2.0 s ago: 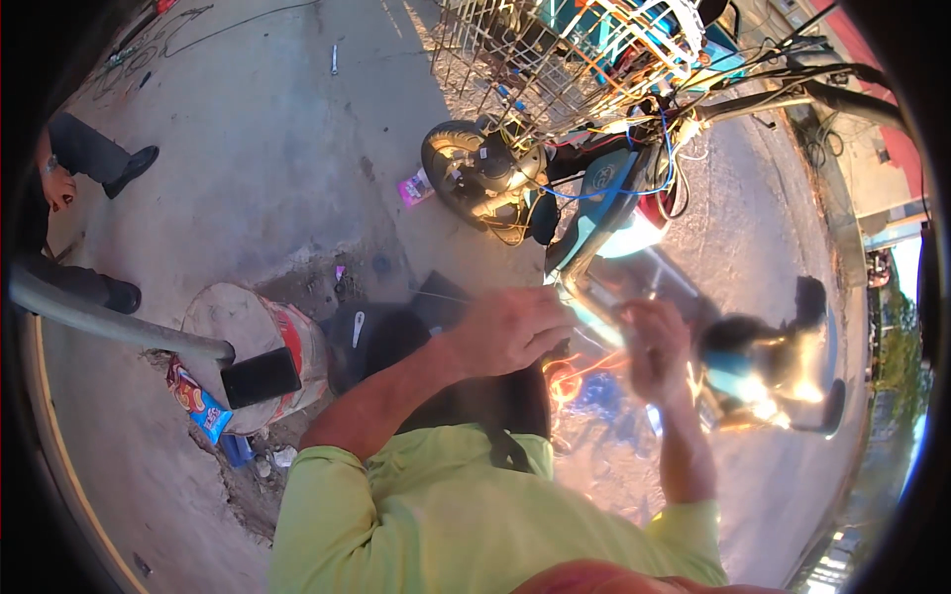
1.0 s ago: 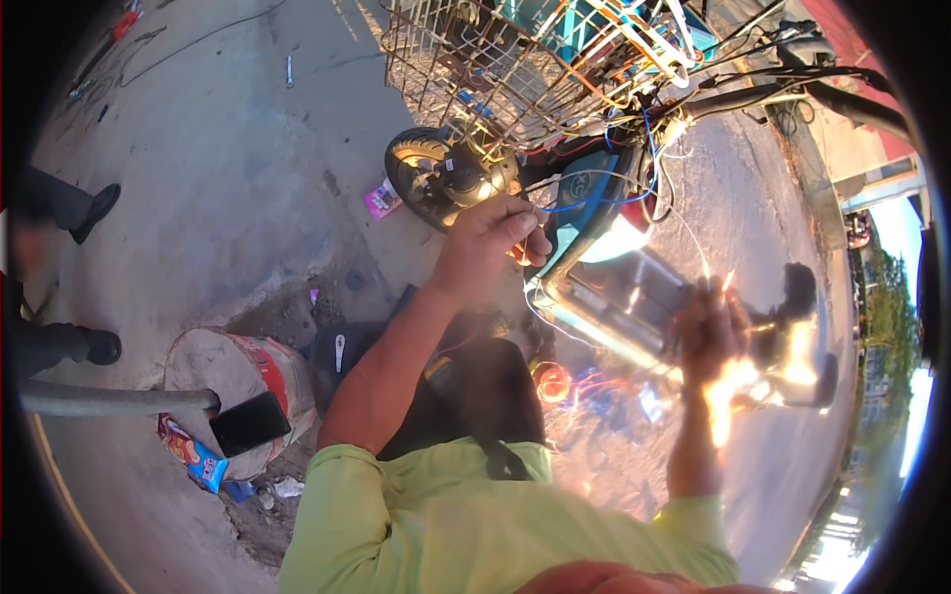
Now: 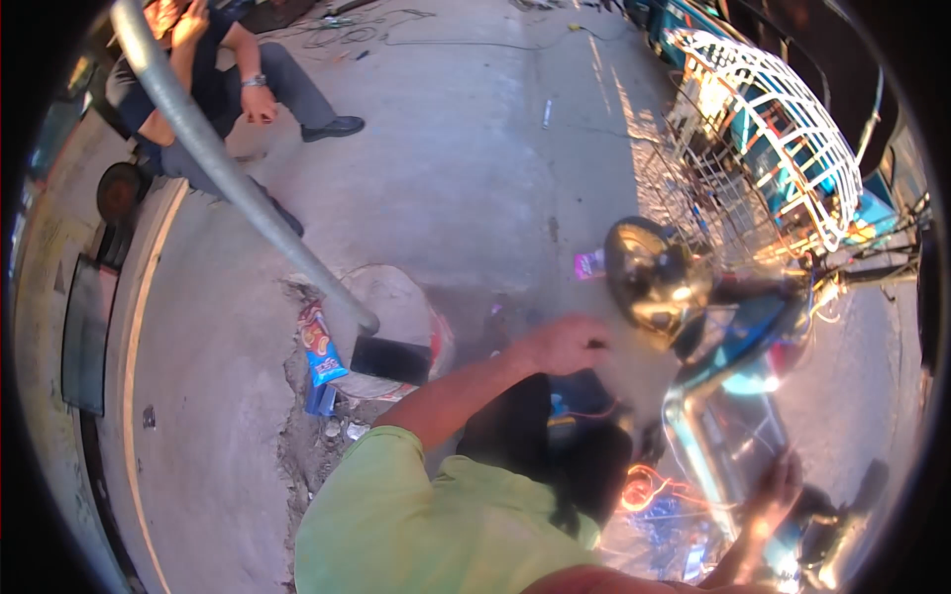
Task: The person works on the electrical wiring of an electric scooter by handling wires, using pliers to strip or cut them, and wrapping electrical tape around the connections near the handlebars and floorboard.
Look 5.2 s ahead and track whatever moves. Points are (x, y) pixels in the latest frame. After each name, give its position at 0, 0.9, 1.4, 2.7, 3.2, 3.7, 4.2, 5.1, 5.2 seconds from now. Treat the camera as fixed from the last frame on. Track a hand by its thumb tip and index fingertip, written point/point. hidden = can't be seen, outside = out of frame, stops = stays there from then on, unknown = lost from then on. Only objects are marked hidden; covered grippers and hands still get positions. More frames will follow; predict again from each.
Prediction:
thin stiff grey wire: hidden hidden hidden hidden hidden (820, 335) (854, 375) (852, 348) (851, 347)
pair of red and white wires: (681, 490) (670, 519) (673, 516) (649, 502) (668, 503) (735, 504) (761, 503) (807, 471) (809, 470)
left hand: (607, 358)/(610, 349) (576, 331)/(572, 325) (565, 337)/(556, 337) (549, 291)/(541, 291) (569, 284)/(576, 283) (718, 321)/(732, 294) (813, 317)/(811, 311) (810, 276)/(805, 274) (811, 272)/(805, 272)
right hand: (784, 456)/(777, 453) (720, 471)/(717, 471) (709, 471)/(706, 465) (660, 466)/(655, 464) (713, 450)/(705, 451) (825, 469)/(819, 469) (867, 446)/(866, 436) (865, 397)/(873, 374) (862, 399)/(870, 374)

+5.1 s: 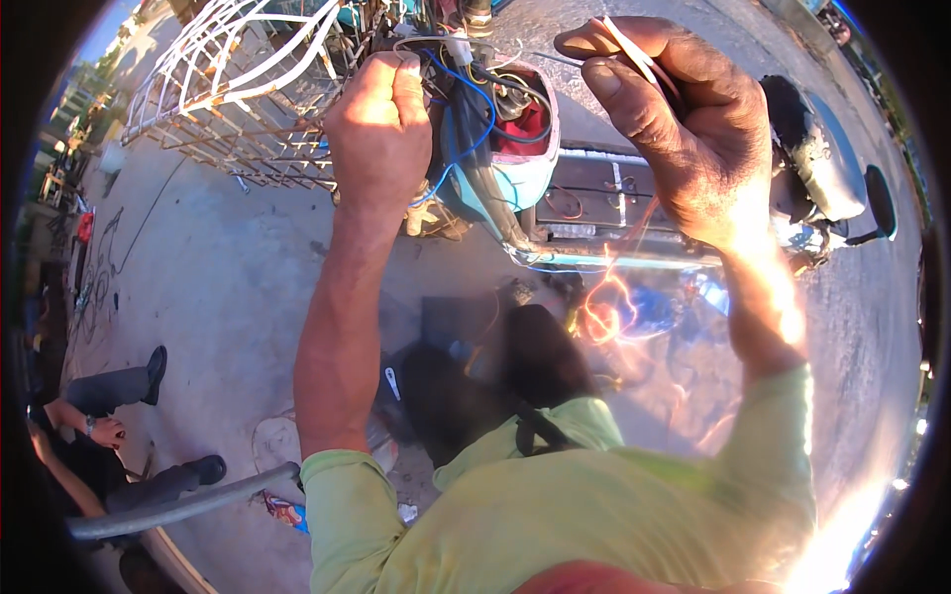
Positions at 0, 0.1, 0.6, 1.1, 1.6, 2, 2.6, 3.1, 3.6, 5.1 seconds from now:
thin stiff grey wire: (532, 55) (526, 58) (502, 65) (498, 61) (497, 64) (415, 47) (428, 52) hidden hidden hidden
pair of red and white wires: (624, 255) (623, 253) (613, 245) (607, 234) (588, 235) (576, 238) (543, 210) (549, 195) (537, 206) (621, 180)
left hand: (414, 70)/(413, 74) (407, 67)/(409, 73) (409, 66)/(408, 76) (423, 68)/(417, 74) (439, 81)/(430, 81) (458, 193)/(447, 175) (467, 173)/(475, 161) (462, 172)/(478, 140) (478, 163)/(486, 149) (493, 176)/(487, 163)
right hand: (598, 79)/(579, 43) (596, 89)/(572, 50) (580, 89)/(552, 62) (569, 88)/(543, 58) (560, 89)/(530, 58) (460, 14)/outside (435, 42)/(444, 29) (441, 58)/(452, 48) (446, 52)/(453, 40) outside

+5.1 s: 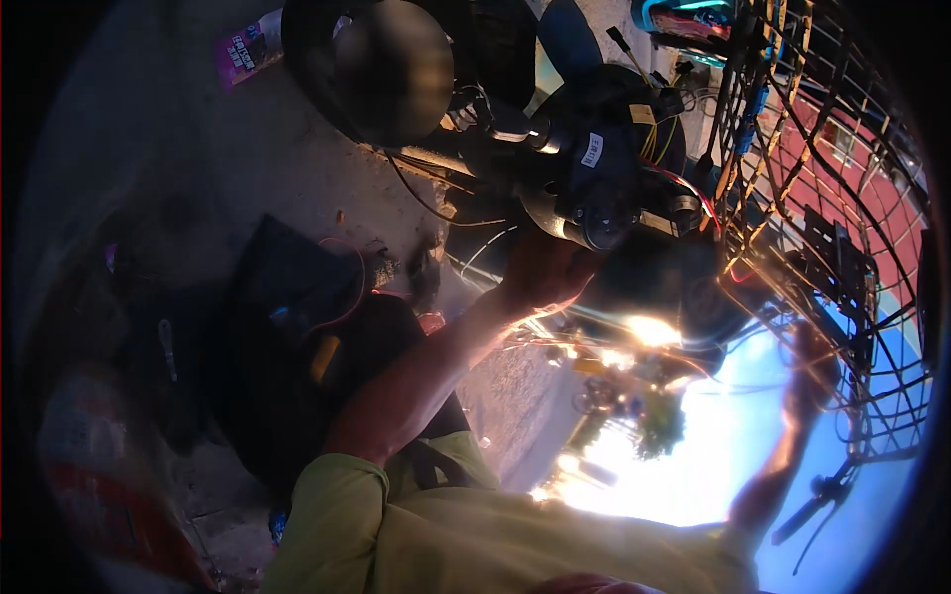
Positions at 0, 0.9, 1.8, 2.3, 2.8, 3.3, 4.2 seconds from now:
thin stiff grey wire: hidden hidden hidden (778, 370) hidden hidden (687, 409)
pair of red and white wires: (669, 359) (674, 380) (699, 378) (690, 471) (642, 459) (626, 464) (607, 449)
left hand: (606, 247)/(609, 222) (629, 279)/(636, 277) (595, 263)/(600, 250) (642, 316)/(649, 304) (744, 384)/(783, 376) (715, 362)/(718, 354) (652, 428)/(664, 420)
right hand: (799, 345)/(806, 333) (794, 351)/(797, 343) (770, 333)/(778, 314) (773, 435)/(780, 427) (722, 461)/(726, 452) (725, 456)/(722, 443) (693, 420)/(697, 413)

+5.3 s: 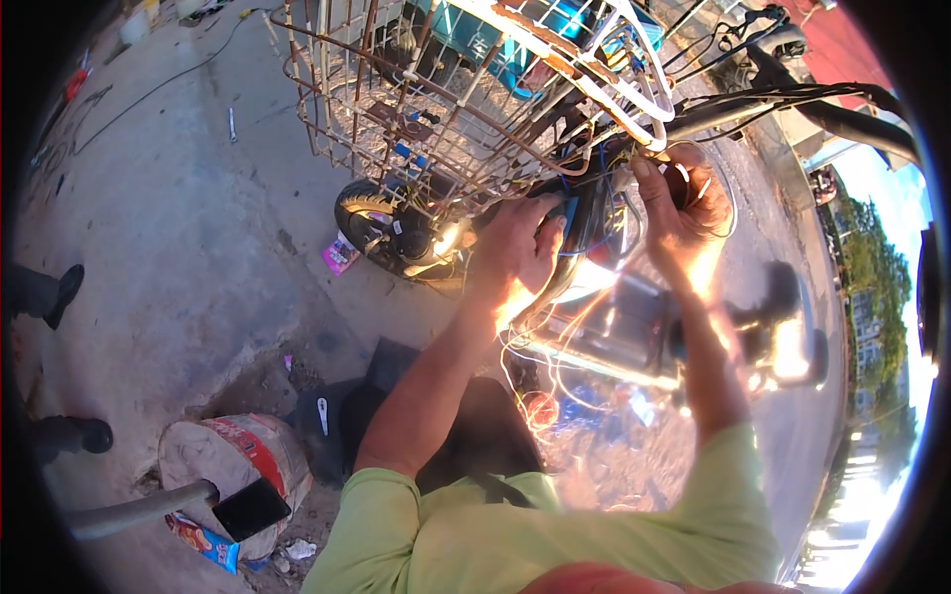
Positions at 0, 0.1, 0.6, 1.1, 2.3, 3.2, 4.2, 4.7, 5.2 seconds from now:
thin stiff grey wire: (734, 211) (728, 214) (708, 182) (664, 180) (705, 266) hidden hidden (695, 225) (733, 237)
pair of red and white wires: (572, 330) (572, 326) (567, 325) (560, 327) (520, 383) stops
left hand: (559, 223)/(557, 201) (565, 223)/(562, 196) (562, 219)/(560, 196) (557, 213)/(559, 197) (577, 190)/(568, 191) (581, 197)/(572, 200) (576, 186)/(561, 190) (573, 190)/(563, 192) (560, 200)/(561, 189)
right hand: (638, 170)/(648, 152) (636, 172)/(648, 154) (626, 158)/(631, 137) (608, 158)/(611, 139) (673, 355)/(675, 347) (589, 210)/(571, 177) (647, 148)/(640, 132) (663, 183)/(659, 164) (674, 160)/(673, 151)

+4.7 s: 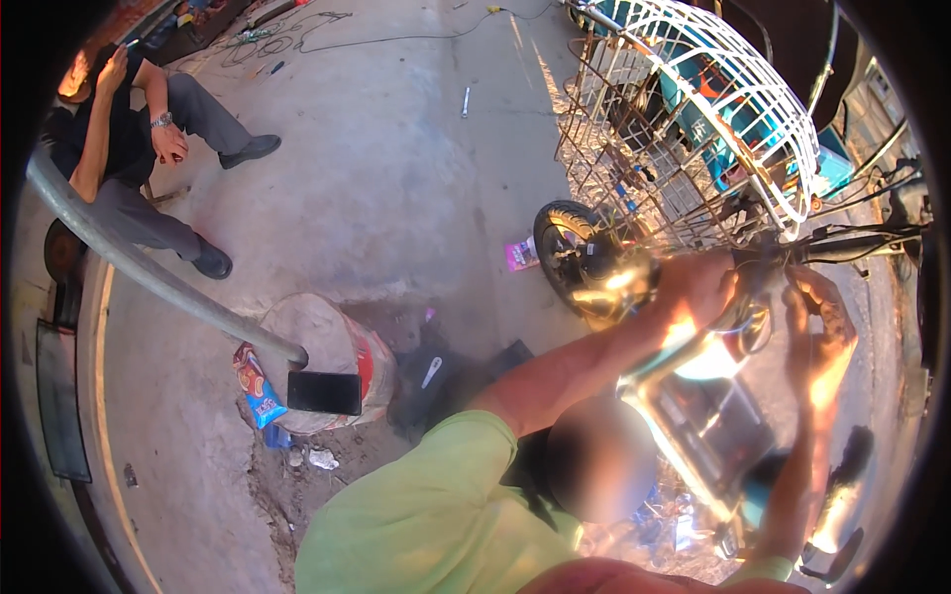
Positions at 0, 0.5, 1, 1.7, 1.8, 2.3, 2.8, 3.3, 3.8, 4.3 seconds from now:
thin stiff grey wire: (810, 334) (833, 353) (831, 352) (856, 390) (856, 388) (831, 335) (858, 317) (830, 324) (843, 330) (842, 334)
left hand: (734, 277)/(726, 276) (722, 281)/(726, 273) (719, 290)/(722, 273) (720, 293)/(725, 271) (722, 293)/(725, 271) (721, 296)/(727, 272) (717, 295)/(725, 275) (723, 294)/(724, 273) (715, 295)/(724, 275) (724, 295)/(729, 274)
right hand: (799, 291)/(799, 272) (811, 272)/(812, 266) (816, 265)/(818, 255) (840, 279)/(839, 269) (834, 276)/(836, 269) (810, 255)/(812, 249) (824, 232)/(825, 224) (807, 236)/(810, 225) (805, 242)/(807, 243) (808, 237)/(806, 244)

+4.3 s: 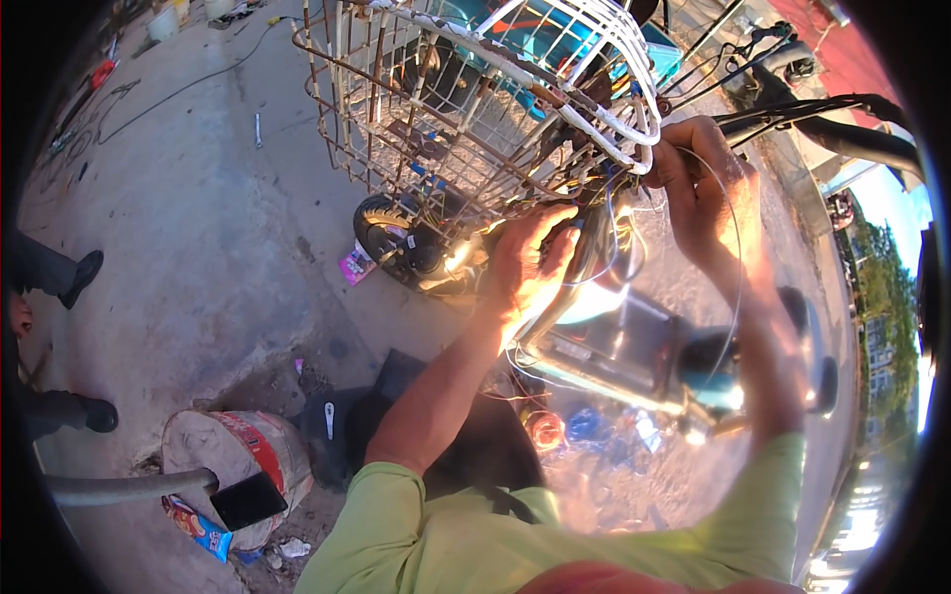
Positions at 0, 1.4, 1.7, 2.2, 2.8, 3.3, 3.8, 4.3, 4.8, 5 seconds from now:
thin stiff grey wire: (737, 238) (709, 294) hidden hidden hidden (625, 259) (667, 239) (685, 276) (709, 284) (713, 288)
left hand: (574, 235)/(572, 211) (593, 203)/(581, 191) (577, 202)/(576, 192) (591, 209)/(588, 202) (585, 221)/(579, 213) (556, 225)/(550, 222) (582, 215)/(577, 210) (564, 235)/(561, 210) (578, 241)/(566, 200) (572, 241)/(568, 203)
right hand: (659, 146)/(659, 153) (655, 156)/(656, 144) (634, 166)/(631, 151) (652, 182)/(647, 166) (634, 224)/(633, 213) (600, 223)/(599, 201) (634, 186)/(637, 175) (643, 191)/(646, 177) (667, 232)/(675, 216) (675, 234)/(681, 222)

